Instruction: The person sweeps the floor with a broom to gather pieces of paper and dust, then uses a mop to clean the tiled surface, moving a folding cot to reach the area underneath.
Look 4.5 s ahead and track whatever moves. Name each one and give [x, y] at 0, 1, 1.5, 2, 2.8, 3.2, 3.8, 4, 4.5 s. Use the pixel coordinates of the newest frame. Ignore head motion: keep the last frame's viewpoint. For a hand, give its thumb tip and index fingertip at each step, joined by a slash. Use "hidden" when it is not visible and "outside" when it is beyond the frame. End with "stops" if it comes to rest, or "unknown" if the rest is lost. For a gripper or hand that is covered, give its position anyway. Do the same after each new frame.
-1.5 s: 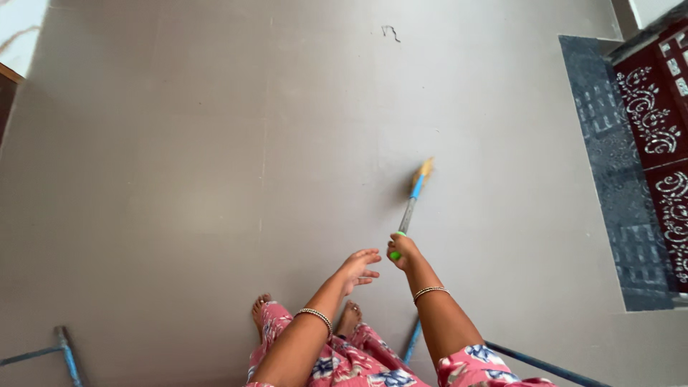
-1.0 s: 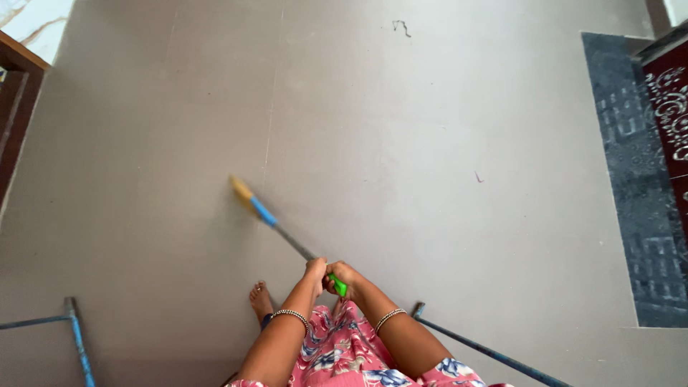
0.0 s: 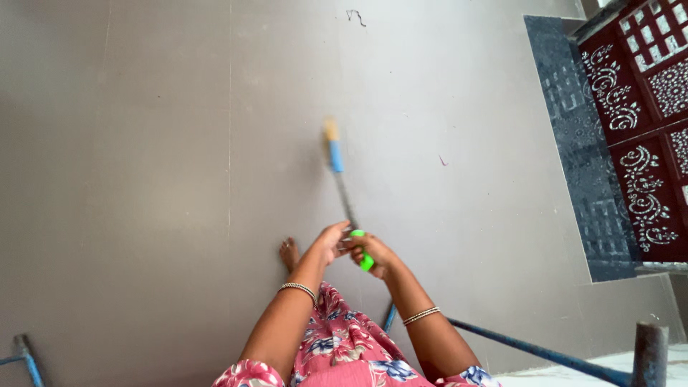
grass broom with blue collar and green grip: [340, 178] [340, 120] [286, 88] [251, 85] [331, 30] [186, 59] [256, 11] [323, 10] outside
left hand: [345, 221]/[352, 228] [345, 166]/[348, 171] [304, 139]/[309, 143] [304, 114]/[310, 121] [330, 85]/[333, 89] [244, 76]/[247, 81] [296, 46]/[302, 59] [314, 35]/[320, 46] outside
right hand: [350, 240]/[348, 240] [358, 163]/[365, 170] [297, 146]/[308, 148] [303, 118]/[316, 115] [337, 92]/[342, 93] [246, 85]/[258, 87] [296, 53]/[309, 63] [327, 38]/[334, 47] outside/[301, 4]

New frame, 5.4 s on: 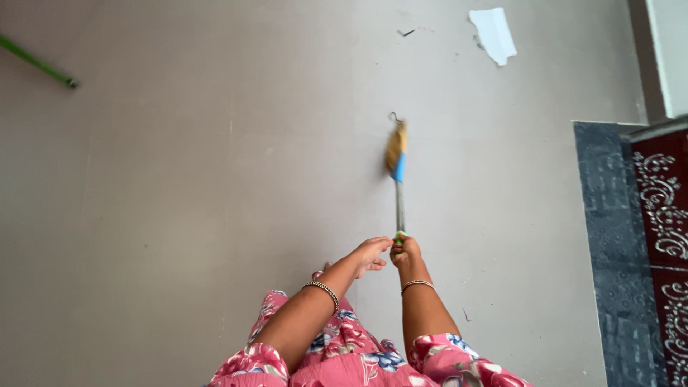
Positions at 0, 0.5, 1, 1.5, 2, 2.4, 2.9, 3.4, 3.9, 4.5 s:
grass broom with blue collar and green grip: [399, 183] [384, 151] [288, 119] [436, 124] [375, 51] [321, 39] [457, 58] [463, 8] outside [505, 32]
curly black string: [393, 117] [500, 201] stops
left hand: [390, 241]/[388, 240] [358, 198]/[361, 202] [336, 151]/[339, 160] [382, 131]/[384, 139] [364, 98]/[366, 109] [358, 74]/[360, 87] [426, 69]/[424, 80] [421, 49]/[417, 57] [396, 10]/[394, 22] [436, 33]/[435, 42]
right hand: [398, 227]/[398, 232] [356, 202]/[352, 207] [328, 158]/[344, 156] [415, 147]/[413, 152] [362, 98]/[358, 107] [353, 78]/[366, 81] [446, 95]/[445, 97] [422, 50]/[419, 53] [388, 14]/[401, 22] [478, 52]/[473, 56]

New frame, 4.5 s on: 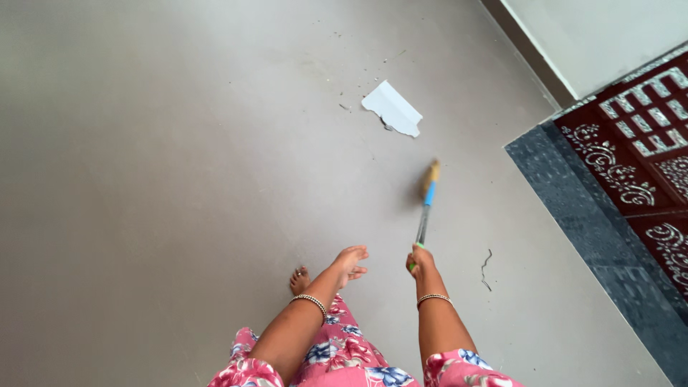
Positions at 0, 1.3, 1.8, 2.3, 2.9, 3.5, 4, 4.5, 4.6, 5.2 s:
grass broom with blue collar and green grip: [427, 206] [492, 295] [281, 176] [234, 166] [399, 132] [239, 69] [334, 63] [399, 47] [363, 31] [251, 23]
torn white paper piece: [392, 109] [392, 109] [392, 109] [392, 109] [411, 79] [468, 126] stops
small dark twig: [384, 124] [384, 124] [384, 124] [384, 124] [447, 145] [488, 176] stops
left hand: [362, 251]/[365, 249] [412, 305]/[413, 301] [303, 207]/[319, 212] [271, 185]/[281, 190] [306, 146]/[312, 148] [281, 106]/[273, 114] [356, 102]/[360, 110] [359, 82]/[361, 89] [339, 76]/[343, 83] [299, 45]/[307, 63]
right hand: [412, 240]/[409, 245] [450, 311]/[453, 315] [330, 261]/[338, 235] [269, 194]/[278, 189] [366, 137]/[366, 139] [275, 115]/[286, 117] [355, 109]/[354, 114] [366, 82]/[367, 86] [343, 81]/[349, 87] [290, 52]/[303, 58]

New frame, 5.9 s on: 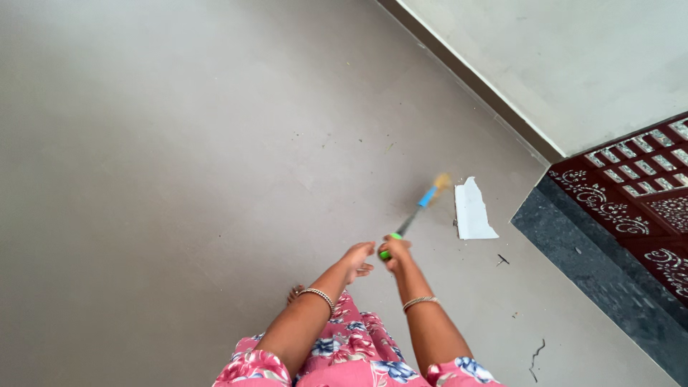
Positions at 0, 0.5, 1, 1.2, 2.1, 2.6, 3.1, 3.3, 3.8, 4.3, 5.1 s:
grass broom with blue collar and green grip: [419, 209] [225, 203] [316, 158] [386, 154] [224, 129] [294, 91] [380, 84] [298, 60] [186, 79] [353, 51] [296, 3]
left hand: [372, 243]/[372, 245] [281, 230]/[283, 233] [343, 206]/[349, 211] [359, 189]/[360, 194] [274, 149]/[287, 157] [319, 127]/[322, 132] [310, 117]/[313, 120] [292, 116]/[294, 121] [246, 102]/[254, 112] [326, 82]/[329, 93] [321, 40]/[326, 52]
right hand: [382, 236]/[381, 235] [277, 236]/[285, 234] [345, 206]/[346, 210] [394, 196]/[392, 197] [279, 157]/[286, 155] [332, 132]/[330, 139] [348, 113]/[348, 115] [295, 124]/[300, 127] [243, 104]/[256, 100] [353, 90]/[357, 99] [319, 52]/[324, 56]

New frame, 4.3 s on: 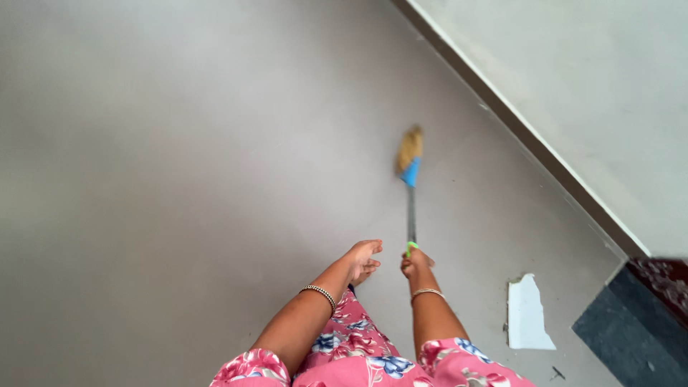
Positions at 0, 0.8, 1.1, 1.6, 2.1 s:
grass broom with blue collar and green grip: [412, 188] [348, 134] [343, 115] [495, 175] [465, 153]
left hand: [379, 241]/[381, 244] [375, 178]/[379, 186] [383, 153]/[384, 165] [432, 164]/[434, 169] [433, 194]/[432, 202]
right hand: [409, 241]/[413, 246] [373, 200]/[377, 198] [377, 161]/[396, 161] [472, 210]/[468, 212] [428, 211]/[430, 214]

